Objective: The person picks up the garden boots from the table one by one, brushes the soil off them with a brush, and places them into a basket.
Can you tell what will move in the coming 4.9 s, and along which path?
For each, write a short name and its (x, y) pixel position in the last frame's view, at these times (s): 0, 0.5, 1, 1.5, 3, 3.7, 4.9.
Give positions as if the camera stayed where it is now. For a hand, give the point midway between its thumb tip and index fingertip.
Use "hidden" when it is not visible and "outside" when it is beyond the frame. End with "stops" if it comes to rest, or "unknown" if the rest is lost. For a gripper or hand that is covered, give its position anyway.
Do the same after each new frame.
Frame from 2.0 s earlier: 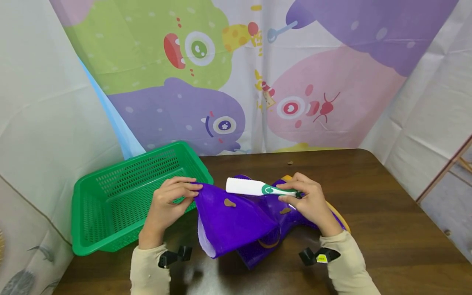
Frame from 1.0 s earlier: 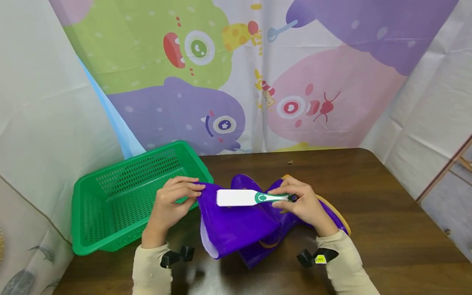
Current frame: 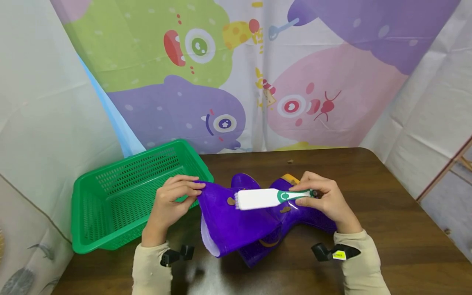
white and green brush: (276, 197) (249, 201) (252, 186) (269, 178) (277, 184) (266, 189) (279, 188)
right hand: (287, 195) (264, 199) (264, 190) (282, 183) (291, 186) (279, 189) (290, 187)

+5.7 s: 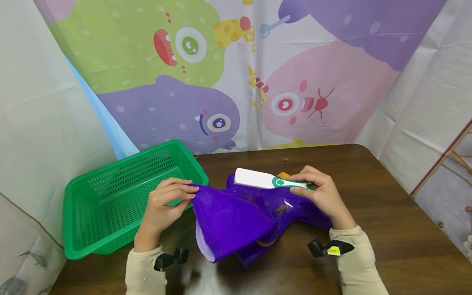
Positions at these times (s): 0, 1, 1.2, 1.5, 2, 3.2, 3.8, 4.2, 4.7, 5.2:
purple rubber boot: (236, 220) (237, 221) (237, 221) (237, 221) (238, 221) (241, 216) (244, 213) (246, 210) (250, 207) (252, 201)
white and green brush: (272, 181) (269, 189) (271, 187) (277, 186) (286, 180) (294, 176) (294, 175) (294, 176) (296, 174) (299, 173)
left hand: (194, 195) (195, 195) (196, 195) (196, 196) (198, 195) (203, 187) (206, 184) (209, 178) (219, 166) (229, 154)
right hand: (285, 183) (280, 188) (283, 186) (288, 185) (296, 182) (303, 178) (303, 178) (302, 179) (305, 177) (310, 177)

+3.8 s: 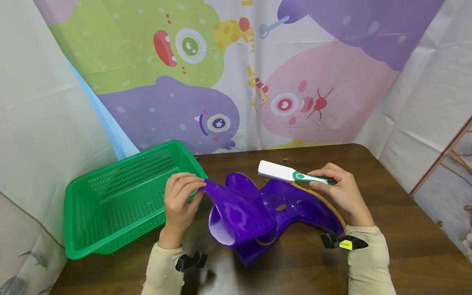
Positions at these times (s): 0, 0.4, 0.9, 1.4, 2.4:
purple rubber boot: (243, 212) (246, 209) (250, 206) (252, 200) (250, 183)
left hand: (206, 183) (209, 177) (219, 165) (228, 154) (224, 132)

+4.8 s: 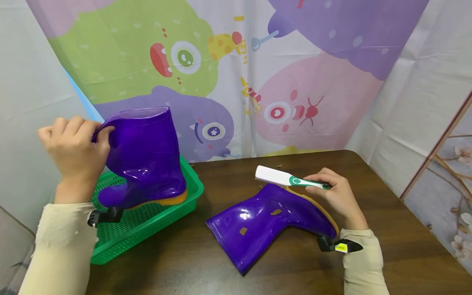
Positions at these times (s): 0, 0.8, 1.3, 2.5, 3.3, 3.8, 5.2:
purple rubber boot: (146, 164) (136, 166) (145, 171) (160, 171) (159, 180) (155, 181) (148, 175)
left hand: (106, 125) (98, 127) (113, 132) (137, 134) (145, 149) (140, 147) unknown

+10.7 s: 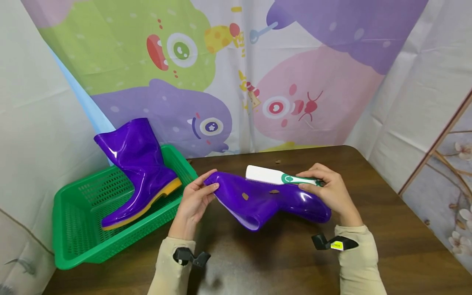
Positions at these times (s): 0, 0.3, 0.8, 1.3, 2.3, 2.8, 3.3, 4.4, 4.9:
purple rubber boot: (267, 199) (263, 199) (263, 198) (259, 198) (256, 197) (256, 197) (256, 199) (254, 194) (253, 194)
white and green brush: (282, 178) (279, 179) (277, 183) (270, 188) (272, 186) (265, 194) (261, 189) stops
left hand: (216, 175) (213, 174) (211, 174) (206, 174) stops
right hand: (293, 179) (291, 180) (287, 183) (282, 186) (282, 185) (277, 191) (273, 188) (273, 187) (269, 188)

